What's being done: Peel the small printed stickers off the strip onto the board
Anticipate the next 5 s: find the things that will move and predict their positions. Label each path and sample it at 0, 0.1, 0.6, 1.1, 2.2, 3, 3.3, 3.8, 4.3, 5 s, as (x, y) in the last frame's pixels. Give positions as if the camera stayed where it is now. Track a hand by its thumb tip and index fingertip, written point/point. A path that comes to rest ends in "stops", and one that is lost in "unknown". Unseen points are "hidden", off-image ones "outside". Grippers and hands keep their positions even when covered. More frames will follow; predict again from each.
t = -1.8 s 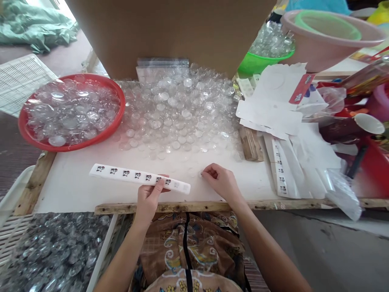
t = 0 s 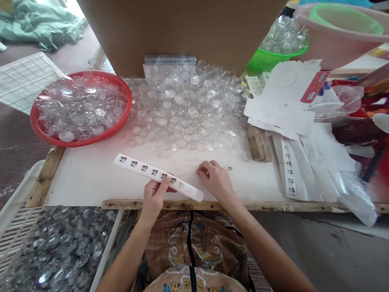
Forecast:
white strip of printed stickers: (158, 174) (158, 175) (163, 177) (163, 177) (164, 176) (166, 176) (166, 176) (167, 178) (146, 187) (122, 204)
clear plastic disc: (198, 172) (204, 172) (215, 172) stops
clear plastic disc: hidden hidden hidden hidden hidden hidden (203, 162) (209, 167) (210, 165) (116, 176)
left hand: (169, 179)/(174, 177) (169, 179)/(174, 176) (171, 181)/(172, 171) (167, 180)/(174, 177) (169, 181)/(172, 171) (166, 178)/(173, 176) (166, 178)/(173, 176) (168, 182)/(170, 174) (136, 183)/(137, 181) (108, 201)/(110, 194)
right hand: (202, 171)/(200, 172) (207, 173)/(206, 171) (183, 180)/(178, 183) (202, 161)/(204, 162) (173, 180)/(170, 177) (203, 154)/(204, 156) (206, 160)/(205, 160) (174, 192)/(175, 193) (213, 182)/(211, 163) (167, 179)/(160, 174)

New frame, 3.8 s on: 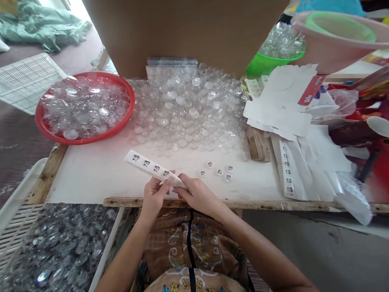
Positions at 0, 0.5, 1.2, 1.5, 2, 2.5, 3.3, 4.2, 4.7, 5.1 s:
white strip of printed stickers: (168, 175) (148, 183) (125, 199) (150, 188) (154, 190) (155, 193) (156, 194) (161, 198) stops
clear plastic disc: (210, 165) (211, 164) (119, 173) stops
clear plastic disc: hidden hidden hidden hidden hidden (177, 165) (154, 177) stops
clear plastic disc: hidden hidden hidden hidden hidden hidden hidden hidden (169, 163) (140, 179)
left hand: (169, 179)/(172, 171) (139, 179)/(139, 177) (112, 196)/(113, 189) (145, 187)/(148, 182) (140, 185)/(148, 183) (141, 188)/(149, 184) (145, 187)/(152, 184) (140, 183)/(148, 182) stops
right hand: (176, 189)/(176, 190) (213, 180)/(211, 162) (169, 176)/(162, 171) (154, 189)/(150, 183) (171, 166)/(172, 169) (180, 164)/(181, 166) (158, 176)/(157, 167) (189, 154)/(193, 156) (189, 163)/(189, 161) (179, 164)/(174, 162)

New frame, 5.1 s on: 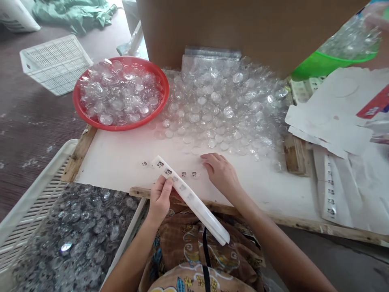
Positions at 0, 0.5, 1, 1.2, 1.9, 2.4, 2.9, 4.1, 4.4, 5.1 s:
clear plastic disc: hidden hidden hidden (209, 165) (203, 170) (199, 174) stops
clear plastic disc: hidden hidden hidden hidden hidden hidden hidden hidden (218, 152) (217, 168)
left hand: (170, 179)/(178, 178) (179, 183)/(181, 183) (185, 188)/(185, 183) (184, 187)/(185, 183) (185, 188)/(185, 184) stops
right hand: (208, 163)/(202, 160) (179, 172)/(177, 173) (212, 158)/(215, 161) (212, 161)/(214, 164) (187, 168)/(185, 163) (197, 151)/(199, 153) (198, 156)/(200, 154) (207, 155)/(201, 155) (218, 159)/(225, 153) (218, 167)/(221, 165)

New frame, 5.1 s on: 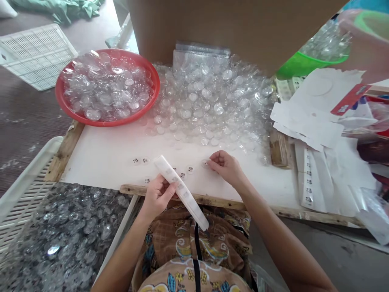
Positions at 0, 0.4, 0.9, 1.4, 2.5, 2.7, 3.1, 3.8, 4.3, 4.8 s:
white strip of printed stickers: (182, 191) (181, 190) (182, 192) (180, 192) (127, 176) (137, 177) (137, 175) (125, 176) (124, 181) (124, 182)
clear plastic disc: (206, 163) (205, 163) (172, 156) stops
clear plastic disc: hidden hidden hidden hidden hidden hidden hidden (203, 164) (202, 164) (181, 171)
left hand: (176, 184)/(178, 181) (176, 184)/(177, 182) (176, 184)/(178, 180) (176, 184)/(179, 178) (170, 182)/(176, 181) (176, 183)/(177, 168) (169, 173)/(170, 166) (161, 175)/(162, 169) (162, 178)/(165, 173) (162, 179)/(164, 174)
right hand: (208, 162)/(211, 161) (206, 162)/(209, 161) (198, 156)/(195, 154) (201, 162)/(207, 168) (183, 172)/(183, 176) (181, 173)/(182, 177) (193, 170)/(188, 170) (213, 157)/(215, 160) (204, 163)/(207, 164) (183, 152)/(177, 148)

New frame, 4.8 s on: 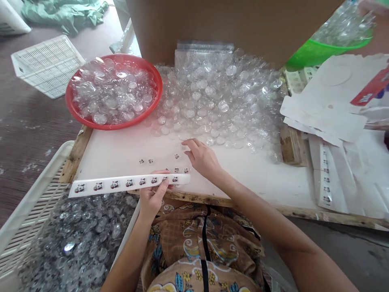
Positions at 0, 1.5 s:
right hand: (187, 151)/(181, 148) (182, 176)/(178, 175)

